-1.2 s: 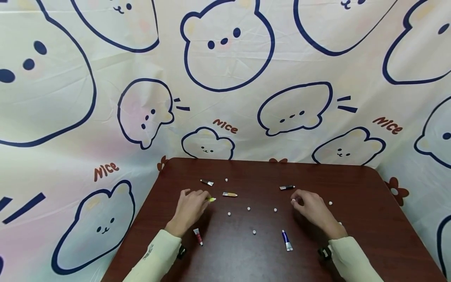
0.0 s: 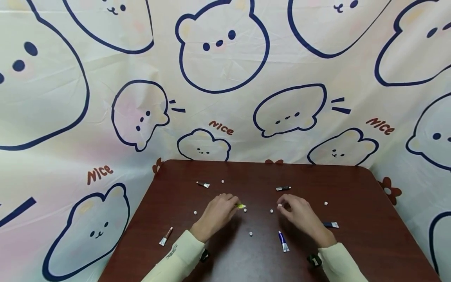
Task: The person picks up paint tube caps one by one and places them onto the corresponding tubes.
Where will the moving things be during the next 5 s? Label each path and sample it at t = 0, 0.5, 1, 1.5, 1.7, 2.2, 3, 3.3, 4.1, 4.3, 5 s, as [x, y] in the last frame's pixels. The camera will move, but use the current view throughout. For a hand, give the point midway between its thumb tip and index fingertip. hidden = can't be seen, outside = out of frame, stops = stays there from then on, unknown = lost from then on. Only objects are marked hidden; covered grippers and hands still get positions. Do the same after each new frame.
yellow paint tube: [240, 207] [247, 209] [253, 212] [255, 214] [256, 215] [256, 216] [255, 216] [254, 216] [255, 216] [255, 215] [257, 213]
small white cap: [279, 205] [275, 208] [270, 211] [265, 214] [264, 214] [261, 216] [260, 215] [260, 215] [261, 216] [261, 215] [263, 213]
left hand: [234, 208] [241, 211] [246, 214] [249, 215] [250, 216] [250, 218] [250, 217] [249, 217] [250, 218] [251, 217] [253, 214]
right hand: [274, 207] [269, 210] [265, 213] [260, 216] stops

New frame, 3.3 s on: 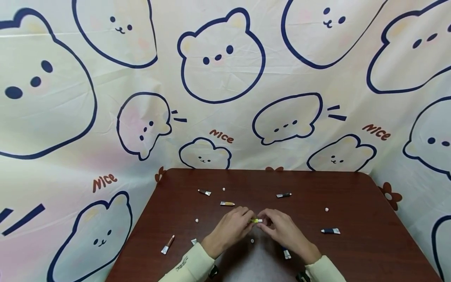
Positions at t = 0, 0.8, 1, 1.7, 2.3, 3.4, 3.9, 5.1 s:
yellow paint tube: [254, 221] [255, 221] [255, 221] [257, 218] [257, 217] [244, 217] [237, 222] [236, 228]
small white cap: [260, 221] [261, 221] [261, 220] [263, 218] [263, 218] [250, 216] [242, 222] [241, 228]
left hand: [250, 223] [251, 223] [251, 222] [253, 220] [254, 219] [240, 218] [232, 224] [232, 230]
right hand: [253, 223] [255, 224] [255, 222] [256, 221] [257, 220] [265, 217] [279, 219] [308, 219]

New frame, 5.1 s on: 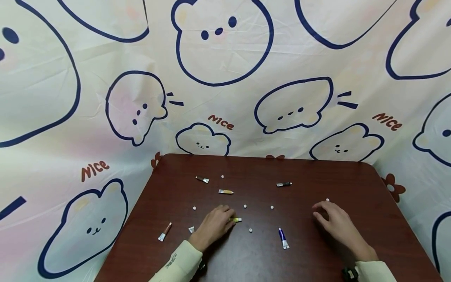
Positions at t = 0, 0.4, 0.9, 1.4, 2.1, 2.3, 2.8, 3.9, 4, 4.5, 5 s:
dark navy paint tube: [332, 222] [332, 222] [332, 222] [331, 221] [329, 221] [327, 221] [315, 218] [297, 213] [296, 213] [293, 211] [286, 212]
small white cap: hidden hidden [225, 210] [225, 210] [225, 210] [225, 210] [228, 208] [239, 209] [240, 210] [247, 210] [252, 211]
left hand: [230, 221] [230, 218] [226, 211] [223, 212] [221, 212] [221, 211] [223, 209] [234, 210] [235, 211] [243, 212] [248, 212]
right hand: [308, 212] [315, 212] [319, 218] [320, 222] [319, 223] [316, 222] [304, 218] [287, 214] [287, 214] [283, 212] [277, 214]

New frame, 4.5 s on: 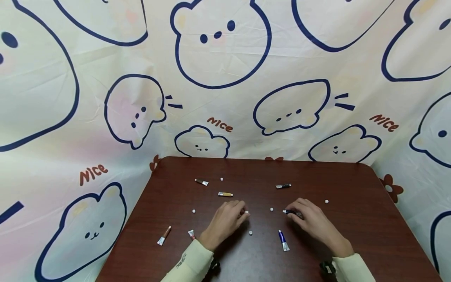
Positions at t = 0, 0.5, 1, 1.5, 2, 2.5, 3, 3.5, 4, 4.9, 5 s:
dark navy paint tube: [292, 212] [285, 213] [279, 217] [274, 219] stops
small white cap: [247, 212] [252, 213] [258, 216] [263, 218] stops
left hand: [243, 214] [248, 214] [254, 217] [258, 219] [261, 220] [259, 219] [260, 218] [260, 218] [260, 219] [257, 216] [257, 217]
right hand: [283, 213] [277, 215] [269, 219] [265, 221] [263, 222] stops

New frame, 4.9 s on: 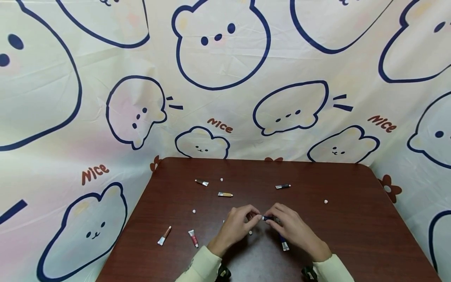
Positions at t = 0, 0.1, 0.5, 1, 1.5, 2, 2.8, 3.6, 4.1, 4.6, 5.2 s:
dark navy paint tube: [271, 219] [271, 219] [271, 219] [270, 218] [270, 219] [278, 218] [287, 218] [295, 220] [299, 222] [303, 222] [306, 223]
small white cap: [262, 218] [262, 218] [262, 218] [263, 218] [263, 218] [270, 217] [280, 217] [287, 218] [292, 220] [295, 221] [298, 222]
left hand: [257, 216] [256, 217] [257, 218] [258, 218] [259, 219] [248, 219] [215, 220] [195, 221] [184, 223] [170, 226] [163, 231]
right hand: [261, 220] [261, 220] [261, 220] [260, 220] [261, 221] [268, 220] [278, 220] [286, 221] [291, 222] [295, 223] [297, 224]

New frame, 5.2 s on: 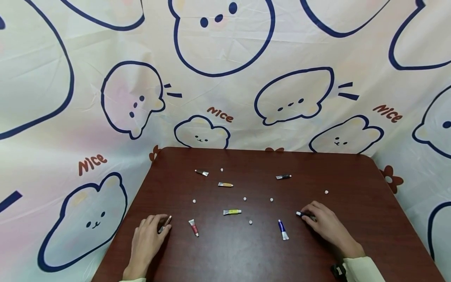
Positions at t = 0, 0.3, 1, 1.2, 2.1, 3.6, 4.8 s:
brown paint tube: [165, 225] [166, 224] [168, 223] [168, 223] [173, 216] [183, 215] [189, 217]
left hand: [163, 221] [163, 222] [164, 222] [164, 222] [171, 215] [179, 214] [187, 216]
right hand: [297, 216] [297, 216] [299, 217] [298, 216] [310, 206] [322, 196] [316, 197]

